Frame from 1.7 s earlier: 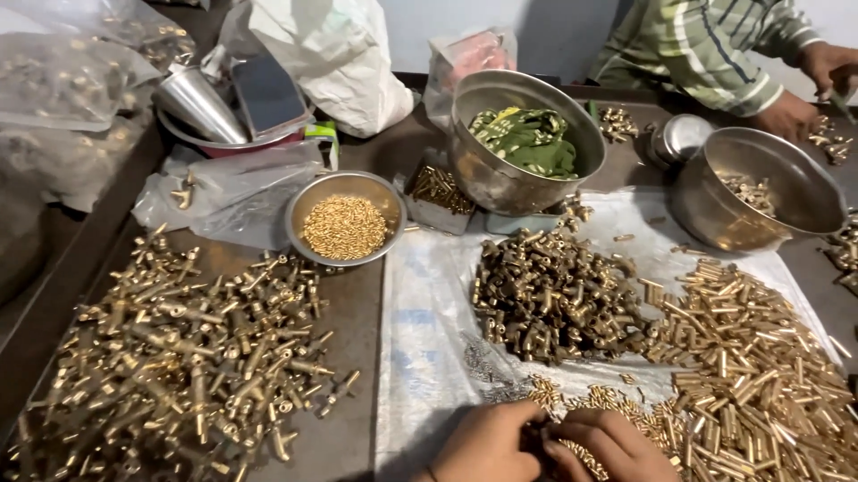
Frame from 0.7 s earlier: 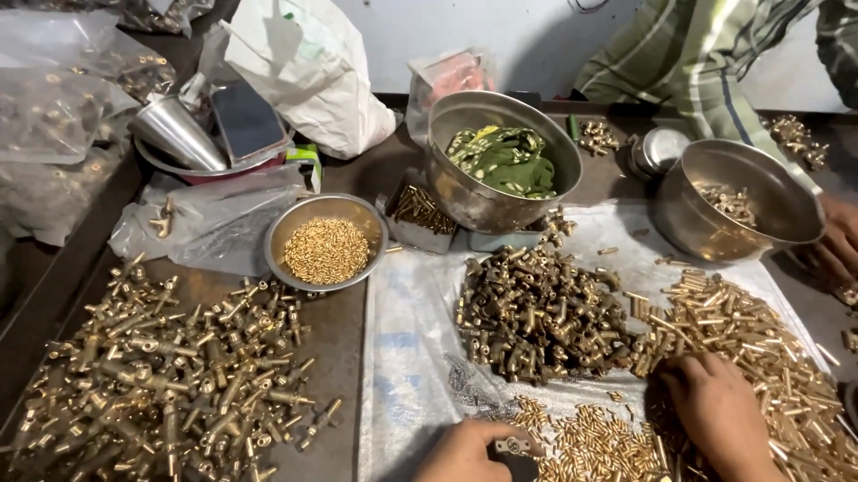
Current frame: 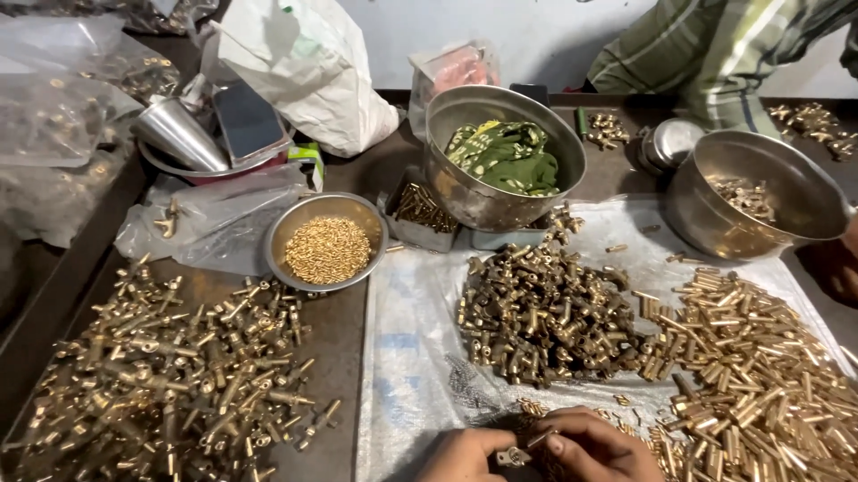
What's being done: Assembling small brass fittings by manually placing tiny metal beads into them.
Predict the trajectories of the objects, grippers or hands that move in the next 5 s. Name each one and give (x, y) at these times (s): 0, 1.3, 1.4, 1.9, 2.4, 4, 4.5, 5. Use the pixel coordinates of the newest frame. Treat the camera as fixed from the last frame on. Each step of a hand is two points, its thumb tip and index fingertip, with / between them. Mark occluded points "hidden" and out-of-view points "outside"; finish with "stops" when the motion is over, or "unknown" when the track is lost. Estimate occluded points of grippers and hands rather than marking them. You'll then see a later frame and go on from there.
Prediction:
brass fitting: (511, 458) (487, 446) (477, 424) (476, 425) hidden (608, 239) stops
brass fitting: hidden (476, 474) (479, 460) (474, 461) hidden (600, 213) stops
left hand: outside/(523, 451) (495, 403)/(507, 454) (479, 389)/(500, 446) (471, 394)/(496, 419) (476, 413)/(486, 422) unknown
right hand: (557, 443)/(545, 430) (587, 408)/(588, 399) (559, 423)/(545, 394) (538, 422)/(539, 399) (512, 451)/(510, 427) (625, 265)/(624, 242) (625, 286)/(629, 275) (648, 375)/(646, 347)

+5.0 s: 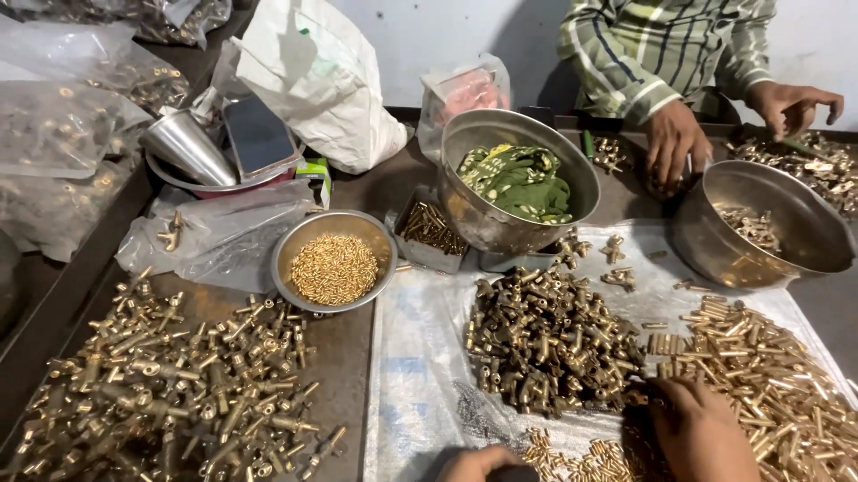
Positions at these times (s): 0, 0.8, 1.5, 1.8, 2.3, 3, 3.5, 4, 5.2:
brass fitting: (641, 392) (513, 441) (497, 452) (506, 462) (493, 452) (508, 475) (517, 472) (518, 475) outside
left hand: (527, 481)/(527, 471) (516, 469)/(531, 447) (503, 475)/(516, 454) outside/(531, 465) (512, 471)/(522, 451) outside/(525, 473) outside/(531, 469) outside/(531, 474) (521, 467)/(530, 458)
right hand: (654, 410)/(653, 381) (628, 451)/(617, 420) (557, 453)/(545, 414) (545, 469)/(543, 455) (572, 440)/(570, 420) (526, 479)/(535, 466) (664, 407)/(678, 402) (650, 407)/(659, 397) outside

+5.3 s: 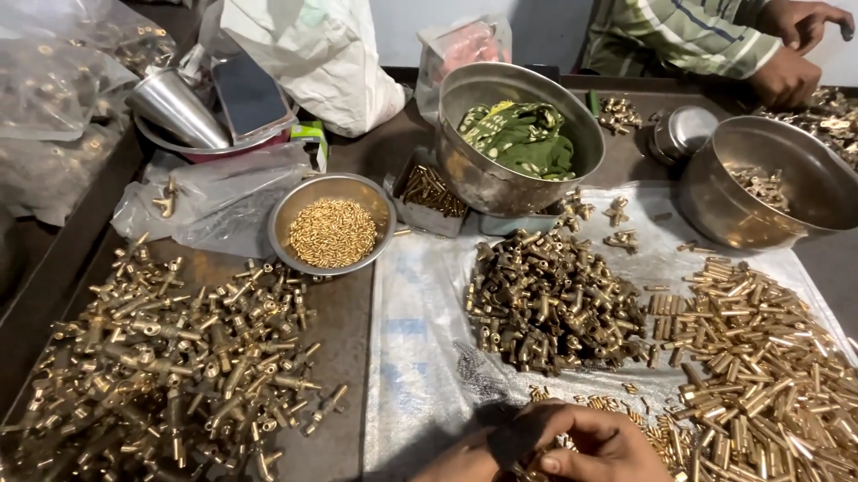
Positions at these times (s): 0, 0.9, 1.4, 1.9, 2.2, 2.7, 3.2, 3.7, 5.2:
brass fitting: (526, 466) (497, 434) (497, 435) hidden hidden hidden hidden hidden hidden
brass fitting: hidden hidden hidden hidden hidden (625, 368) (510, 417) (504, 407) (510, 415)
left hand: (522, 429)/(526, 428) (503, 392)/(515, 426) (497, 385)/(507, 426) (510, 408)/(519, 427) (518, 424)/(518, 443) (524, 459)/(537, 451) (514, 444)/(522, 418) (503, 427)/(516, 400) (509, 446)/(532, 423)
right hand: (543, 461)/(539, 450) (559, 406)/(548, 380) (518, 432)/(521, 413) (523, 447)/(533, 437) (632, 369)/(640, 337) (644, 369)/(650, 361) (557, 426)/(556, 393) (565, 437)/(556, 404) (560, 420)/(558, 402)

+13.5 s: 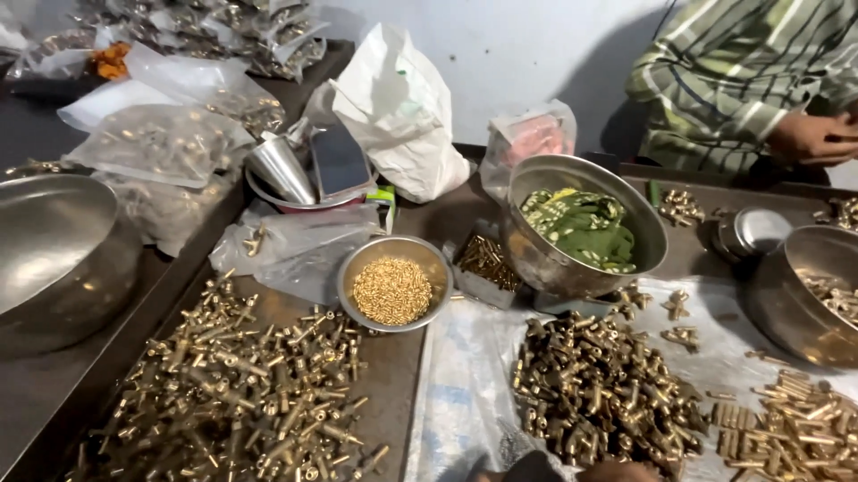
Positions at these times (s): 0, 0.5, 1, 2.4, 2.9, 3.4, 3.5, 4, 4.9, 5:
brass fitting: hidden hidden hidden (642, 425) outside outside outside outside outside outside

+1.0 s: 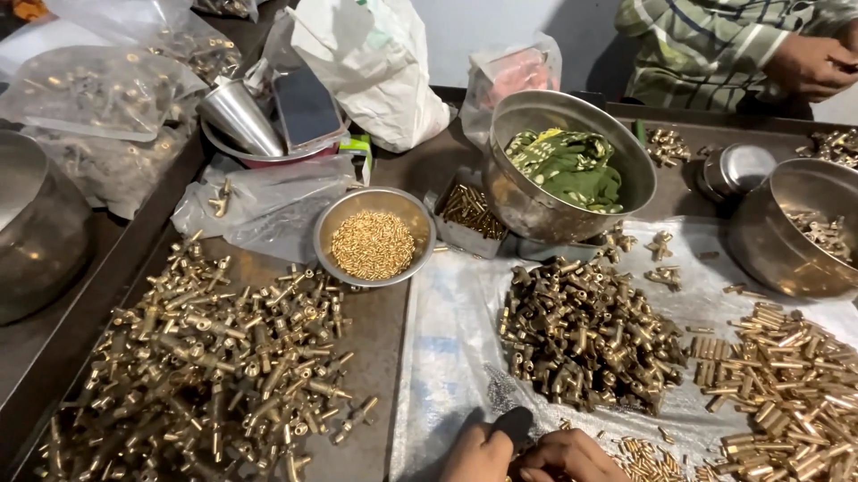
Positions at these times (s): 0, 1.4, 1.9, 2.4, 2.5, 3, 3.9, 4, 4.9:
brass fitting: hidden (643, 379) (550, 442) (537, 457) (541, 463) outside (536, 438) (534, 440) (540, 472)
left hand: (512, 424)/(499, 439) (542, 453)/(545, 479) (548, 468)/(556, 449) outside/(535, 442) outside/(546, 455) outside (542, 467)/(548, 445) (549, 463)/(545, 446) outside/(556, 477)
right hand: (524, 467)/(533, 460) (638, 399)/(649, 382) (622, 431)/(620, 403) outside/(584, 473) outside/(587, 455) outside (734, 414)/(721, 382) (725, 408)/(719, 382) (581, 463)/(581, 451)

